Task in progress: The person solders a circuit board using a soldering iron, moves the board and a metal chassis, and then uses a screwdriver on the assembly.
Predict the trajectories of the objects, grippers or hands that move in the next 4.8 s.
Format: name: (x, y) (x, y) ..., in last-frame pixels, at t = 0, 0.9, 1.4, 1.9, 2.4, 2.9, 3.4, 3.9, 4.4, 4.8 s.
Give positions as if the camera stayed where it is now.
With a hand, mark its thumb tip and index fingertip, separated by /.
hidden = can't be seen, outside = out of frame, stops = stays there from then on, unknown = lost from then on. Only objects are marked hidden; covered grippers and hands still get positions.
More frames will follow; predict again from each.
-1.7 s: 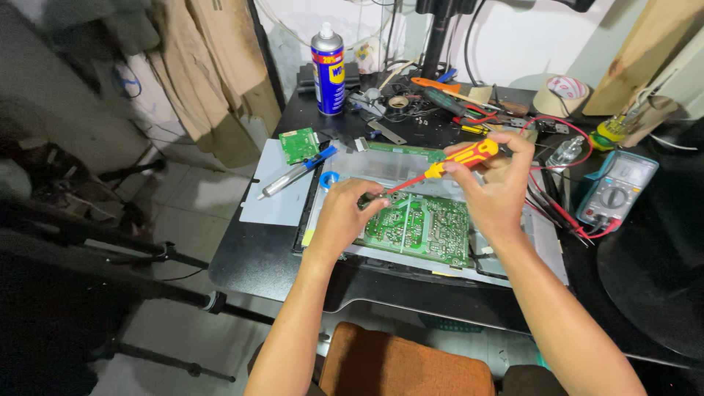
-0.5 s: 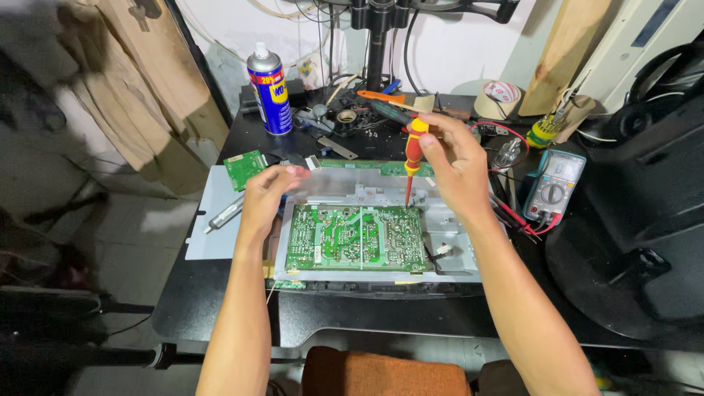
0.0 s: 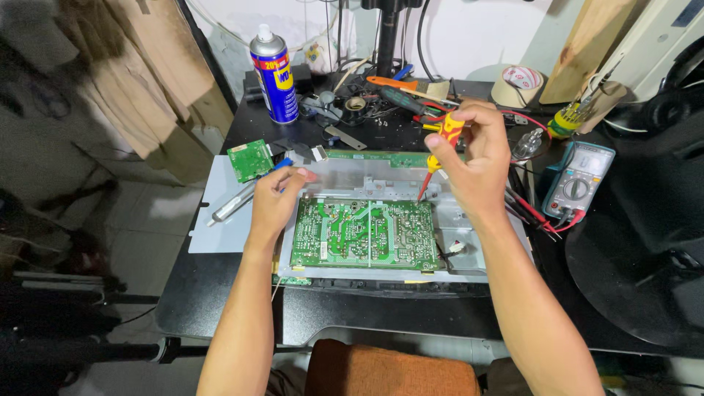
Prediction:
left hand: (303, 172)/(311, 176) (306, 176)/(315, 180) (306, 175)/(315, 181) (306, 174)/(315, 180) (307, 175)/(316, 180) (307, 176)/(316, 181) (306, 177)/(315, 181) (309, 177)/(316, 180) (315, 180)/(316, 180) (322, 184)/(319, 184)
right hand: (436, 133)/(455, 113) (441, 144)/(466, 118) (457, 140)/(467, 122) (448, 143)/(471, 122) (454, 145)/(461, 124) (438, 143)/(466, 123) (449, 143)/(456, 124) (429, 148)/(455, 116) (423, 147)/(455, 114) (431, 143)/(461, 106)

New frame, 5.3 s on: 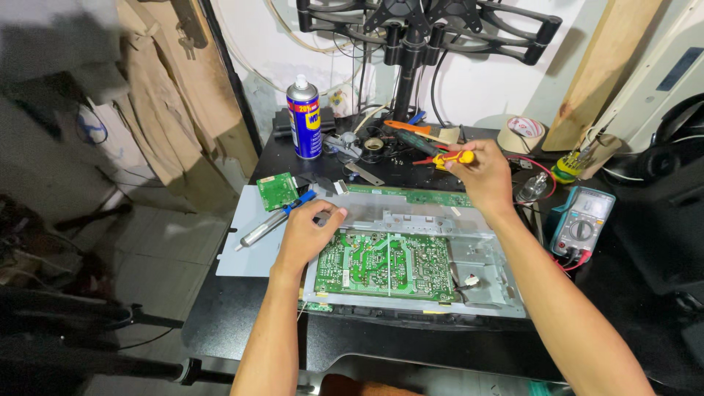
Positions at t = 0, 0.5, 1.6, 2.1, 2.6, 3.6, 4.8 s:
red and yellow screwdriver: (447, 160) (439, 166) (405, 189) (405, 189) (406, 190) (407, 191) (358, 237)
left hand: (344, 213)/(338, 212) (340, 209)/(336, 208) (339, 207)/(338, 191) (336, 204)/(338, 194) (338, 207)/(340, 196) (332, 204)/(343, 205) (357, 236)/(346, 211)
right hand: (450, 163)/(465, 149) (442, 172)/(457, 160) (431, 188)/(440, 175) (434, 188)/(443, 173) (434, 186)/(443, 173) (432, 179)/(457, 163) (365, 237)/(379, 194)

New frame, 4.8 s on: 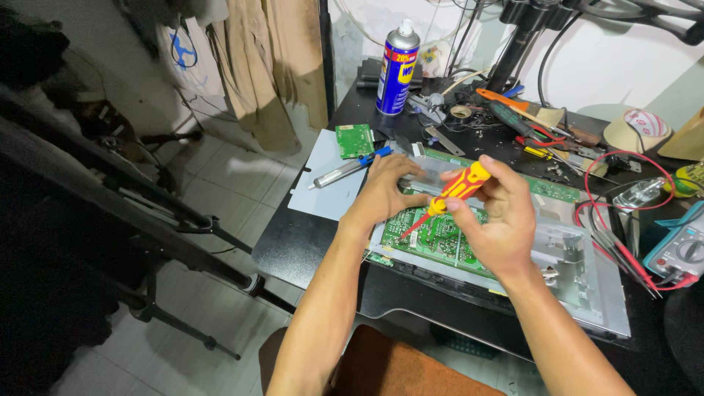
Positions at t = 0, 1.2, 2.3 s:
red and yellow screwdriver: (445, 200) (402, 198) (414, 203)
left hand: (428, 202)/(421, 174) (422, 198)/(418, 169) (416, 193)/(416, 174)
right hand: (451, 202)/(484, 160) (412, 189)/(424, 162) (404, 195)/(426, 169)

